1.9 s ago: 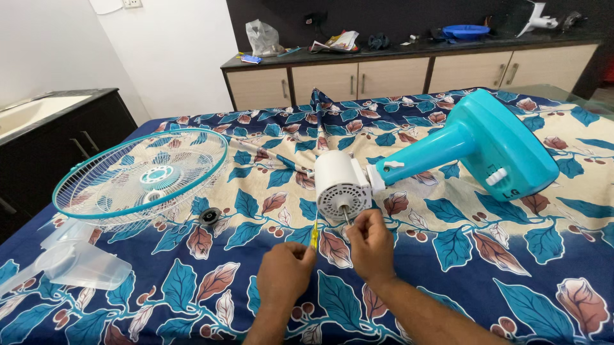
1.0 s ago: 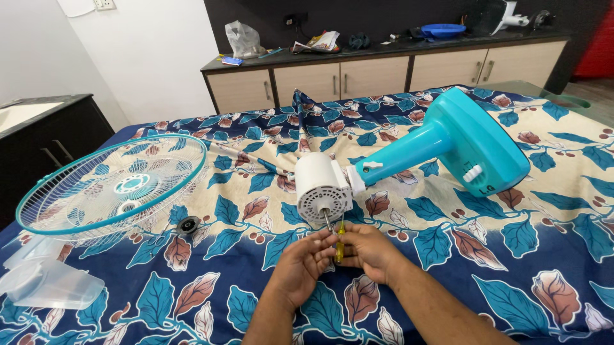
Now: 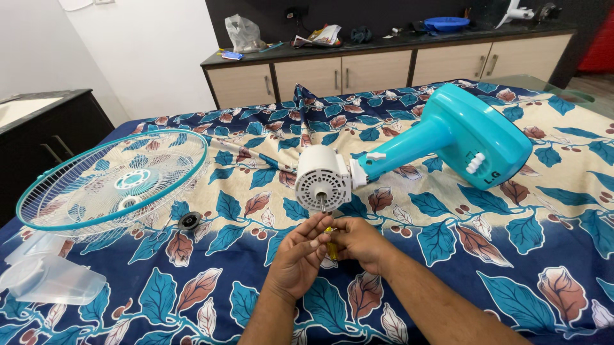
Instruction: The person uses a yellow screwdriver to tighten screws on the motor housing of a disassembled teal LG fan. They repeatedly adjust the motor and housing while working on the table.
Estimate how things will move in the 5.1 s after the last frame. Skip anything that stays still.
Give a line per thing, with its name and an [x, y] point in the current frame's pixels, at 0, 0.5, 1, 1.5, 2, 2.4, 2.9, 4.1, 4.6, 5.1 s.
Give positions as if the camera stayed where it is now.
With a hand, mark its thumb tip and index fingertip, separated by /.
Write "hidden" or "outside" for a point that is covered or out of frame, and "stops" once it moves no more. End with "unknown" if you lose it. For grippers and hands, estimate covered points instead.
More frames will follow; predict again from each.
left hand: [316, 240]/[322, 216] [315, 241]/[321, 216] [315, 242]/[321, 217] [309, 240]/[322, 217] [310, 239]/[322, 218] [317, 237]/[321, 225] [328, 257]/[317, 238] [331, 261]/[314, 244] stops
right hand: [326, 231]/[320, 229] [328, 230]/[319, 230] [327, 230]/[319, 231] [332, 229]/[321, 228] [323, 224]/[318, 229] [321, 229]/[319, 228] [318, 228]/[320, 229] [325, 234]/[318, 242] stops

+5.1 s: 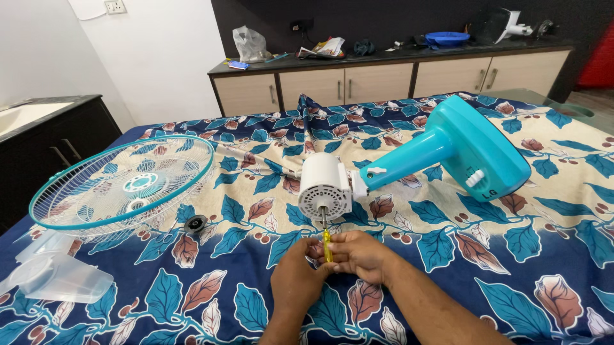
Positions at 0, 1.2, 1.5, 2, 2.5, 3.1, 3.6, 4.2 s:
right hand: [329, 244]/[322, 245] [329, 239]/[329, 236] [332, 240]/[328, 236] [332, 240]/[325, 237] [329, 239]/[322, 240] [331, 241]/[327, 236] stops

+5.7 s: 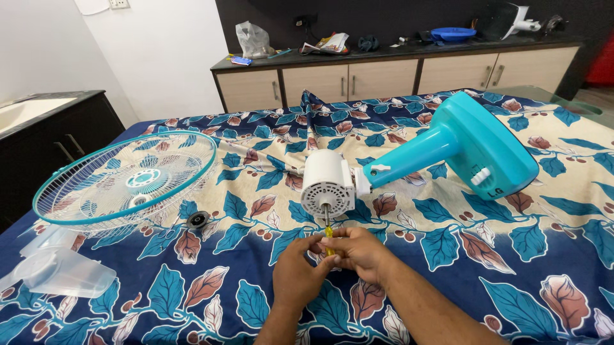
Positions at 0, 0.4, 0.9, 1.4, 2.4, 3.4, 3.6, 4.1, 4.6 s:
yellow screwdriver: [329, 235] [330, 235] [330, 235] [330, 238] [384, 214] stops
left hand: [337, 260]/[322, 238] [339, 262]/[321, 238] [338, 261]/[319, 235] [339, 264]/[322, 237] [326, 235]/[322, 231] [332, 213]/[321, 219] stops
right hand: [327, 238]/[326, 237] [324, 241]/[325, 243] [329, 236]/[326, 246] [336, 240]/[325, 246] [381, 222]/[389, 220] stops

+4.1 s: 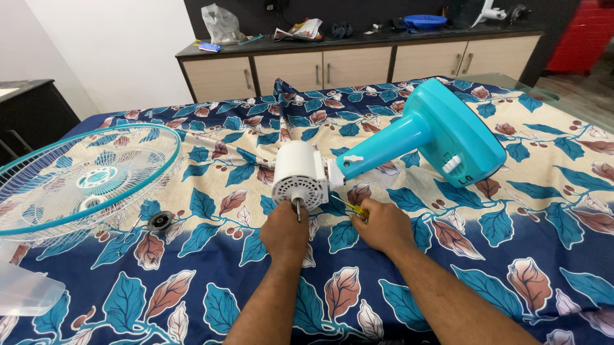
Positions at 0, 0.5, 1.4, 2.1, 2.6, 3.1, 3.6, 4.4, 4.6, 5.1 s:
yellow screwdriver: [356, 209] [357, 209] [322, 222] [217, 272] [225, 263] [349, 198] [373, 190] [364, 188] [342, 213] [311, 250]
small black screw: hidden hidden [229, 235] [131, 280] hidden hidden hidden [140, 277] stops
left hand: [304, 207]/[294, 213] [304, 205]/[296, 213] [236, 236]/[228, 234] [143, 274]/[138, 273] [140, 275]/[115, 267] [244, 228]/[240, 228] [295, 201]/[303, 208] [309, 229]/[307, 230] [285, 229]/[282, 226] [310, 254]/[302, 233]
right hand: [351, 218]/[363, 214] [352, 217]/[363, 215] [316, 229]/[330, 223] [217, 284]/[229, 269] [230, 277]/[232, 264] [336, 210]/[349, 211] [354, 199]/[366, 209] [365, 195]/[353, 198] [342, 214]/[332, 217] [310, 247]/[301, 251]

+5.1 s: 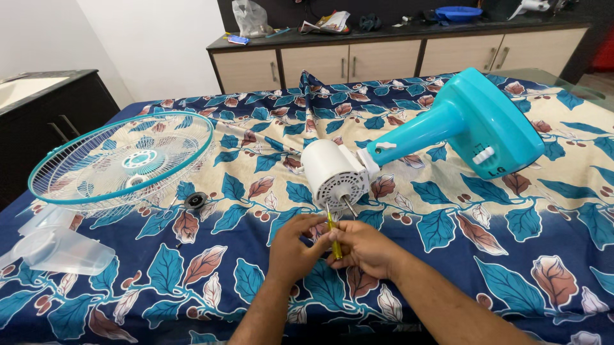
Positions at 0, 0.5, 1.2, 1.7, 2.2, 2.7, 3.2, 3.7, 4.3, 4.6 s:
left hand: [333, 235]/[325, 216] [339, 253]/[332, 222] [352, 262]/[333, 223] [351, 258]/[332, 226] [349, 256]/[331, 224] [333, 209]/[331, 227] [343, 215]/[339, 226] [335, 213]/[340, 221] [334, 216]/[337, 211] [338, 216]/[337, 221]
right hand: [331, 231]/[323, 235] [340, 228]/[328, 233] [341, 215]/[335, 231] [336, 222]/[327, 231] [346, 222]/[333, 232] [331, 231]/[339, 229] [331, 234]/[342, 228] [347, 233]/[343, 224] [346, 236]/[339, 226] [341, 233]/[346, 223]

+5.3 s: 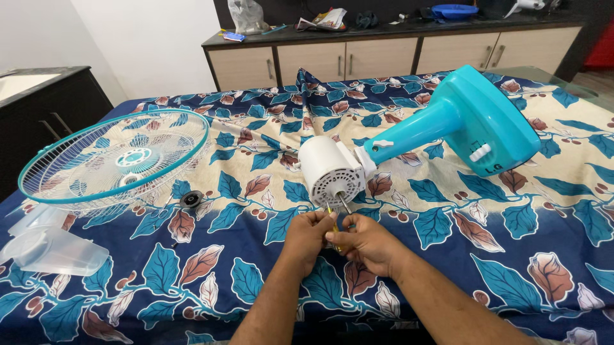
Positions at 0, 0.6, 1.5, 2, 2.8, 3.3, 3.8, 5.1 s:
yellow screwdriver: [334, 227] [337, 228] [337, 229] [336, 230] [337, 228] [336, 227] [358, 227] [396, 192]
left hand: [334, 214]/[337, 221] [334, 215]/[335, 221] [331, 214]/[335, 218] [331, 218]/[337, 216] [335, 216]/[336, 216] [327, 217]/[334, 215] [322, 206]/[326, 209] [324, 197]/[330, 199]
right hand: [330, 235]/[337, 225] [334, 234]/[338, 228] [344, 237]/[340, 229] [344, 237]/[339, 228] [340, 235]/[337, 220] [339, 238]/[335, 221] [369, 245]/[345, 230] [392, 202]/[395, 201]

